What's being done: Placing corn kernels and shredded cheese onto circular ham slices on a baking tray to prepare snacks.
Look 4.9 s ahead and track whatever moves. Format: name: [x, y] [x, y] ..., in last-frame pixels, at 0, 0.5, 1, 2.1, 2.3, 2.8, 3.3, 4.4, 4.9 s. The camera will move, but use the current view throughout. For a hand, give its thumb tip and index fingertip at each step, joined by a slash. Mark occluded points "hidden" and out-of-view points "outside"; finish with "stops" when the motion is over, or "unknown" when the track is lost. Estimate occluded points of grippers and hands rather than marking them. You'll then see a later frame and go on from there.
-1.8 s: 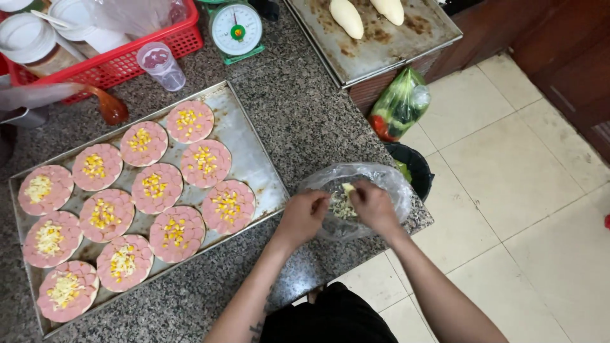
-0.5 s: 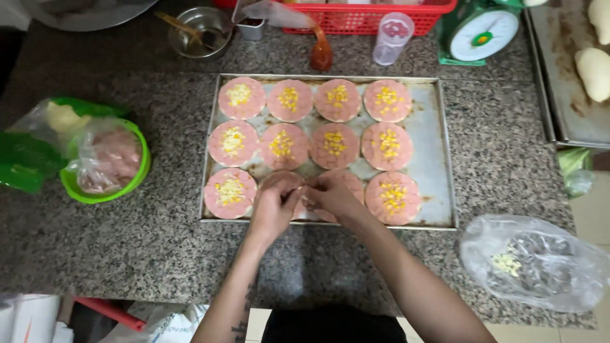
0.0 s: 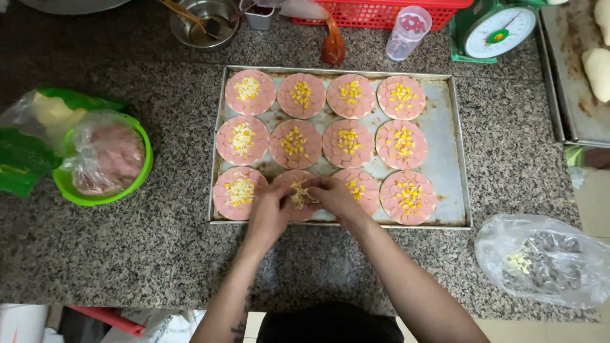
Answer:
handful of shredded cheese: [299, 194] [297, 189] [301, 193] [302, 191] [303, 191] [319, 190] [304, 182] [302, 148] [298, 140]
left hand: [292, 198]/[298, 192] [287, 192]/[290, 185] [290, 191]/[292, 187] [299, 186]/[302, 182] [291, 183]/[295, 180] [313, 188]/[315, 186] [301, 187]/[306, 177] [299, 146]/[303, 141] [296, 137]/[298, 133]
right hand: [309, 191]/[307, 186] [306, 196]/[299, 195] [310, 181]/[308, 183] [308, 186]/[309, 181] [318, 183]/[315, 179] [322, 185]/[320, 180] [303, 180]/[304, 172] [298, 151]/[301, 144] [303, 140]/[301, 136]

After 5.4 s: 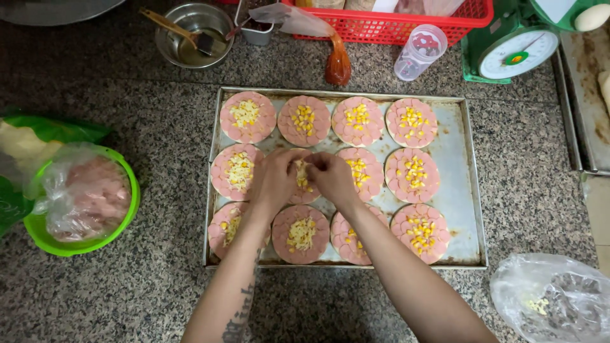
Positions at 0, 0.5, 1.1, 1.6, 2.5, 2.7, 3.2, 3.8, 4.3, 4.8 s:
clear plastic bag: [553, 298] [553, 298] [553, 298] [553, 298] [553, 298] [553, 298] [553, 298] [542, 279] [536, 279] [520, 274]
handful of shredded cheese: [538, 306] [538, 306] [538, 306] [538, 306] [538, 306] [538, 306] [538, 306] [535, 287] [528, 290] [516, 287]
left hand: [296, 167]/[307, 158] [304, 174]/[306, 167] [287, 173]/[291, 170] [287, 175]/[297, 170] [289, 169]/[297, 162] [280, 174]/[290, 163] [416, 210]/[424, 206] [528, 291]/[527, 286] [515, 287]/[517, 276] [504, 270]/[495, 265]
right hand: [306, 171]/[305, 162] [310, 170]/[302, 161] [309, 177]/[306, 168] [312, 177]/[306, 169] [324, 164]/[319, 161] [337, 160]/[324, 157] [469, 221]/[453, 214] [533, 297]/[533, 280] [527, 301]/[531, 283] [524, 300]/[522, 284]

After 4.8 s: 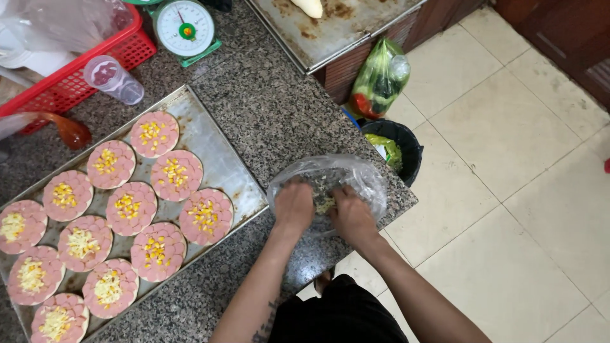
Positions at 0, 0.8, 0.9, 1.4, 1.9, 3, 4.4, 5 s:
handful of shredded cheese: [324, 204] [324, 204] [326, 204] [334, 201] [335, 201] [329, 203] [341, 198] [343, 198]
left hand: [308, 197]/[306, 196] [312, 193]/[317, 182] [318, 198]/[320, 179] [321, 204]/[327, 196] [325, 196]/[328, 185] [313, 185]/[316, 180] [326, 201]/[324, 198] [332, 203]/[330, 204]
right hand: [332, 211]/[331, 197] [334, 201]/[333, 192] [334, 196]/[334, 188] [330, 187]/[323, 176] [341, 181]/[322, 166] [351, 183]/[331, 168] [352, 202]/[342, 197] [350, 199]/[342, 194]

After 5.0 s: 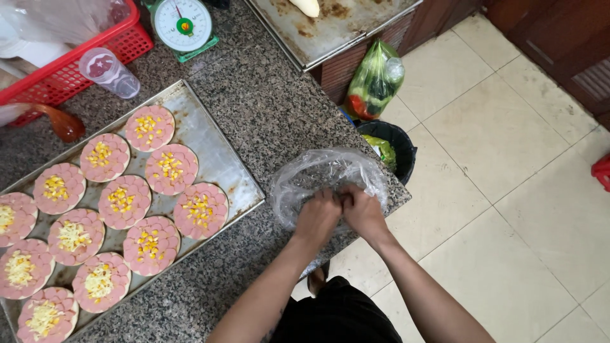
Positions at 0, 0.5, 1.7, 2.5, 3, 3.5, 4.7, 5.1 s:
clear plastic bag: [329, 187] [330, 187] [359, 181] stops
handful of shredded cheese: [338, 197] [311, 189] [215, 207] [68, 243] [78, 229] [98, 220] [44, 176] [69, 178]
left hand: [327, 202]/[325, 203] [310, 186]/[311, 182] [208, 207]/[214, 198] [67, 247]/[70, 239] [64, 237]/[68, 228] [44, 236]/[53, 229] [44, 179]/[44, 169] [50, 184]/[61, 178]
right hand: [345, 198]/[337, 193] [331, 208]/[327, 199] [215, 203]/[212, 201] [70, 237]/[90, 232] [82, 226]/[100, 217] [90, 213]/[99, 211] [55, 177]/[63, 167] [84, 172]/[85, 169]

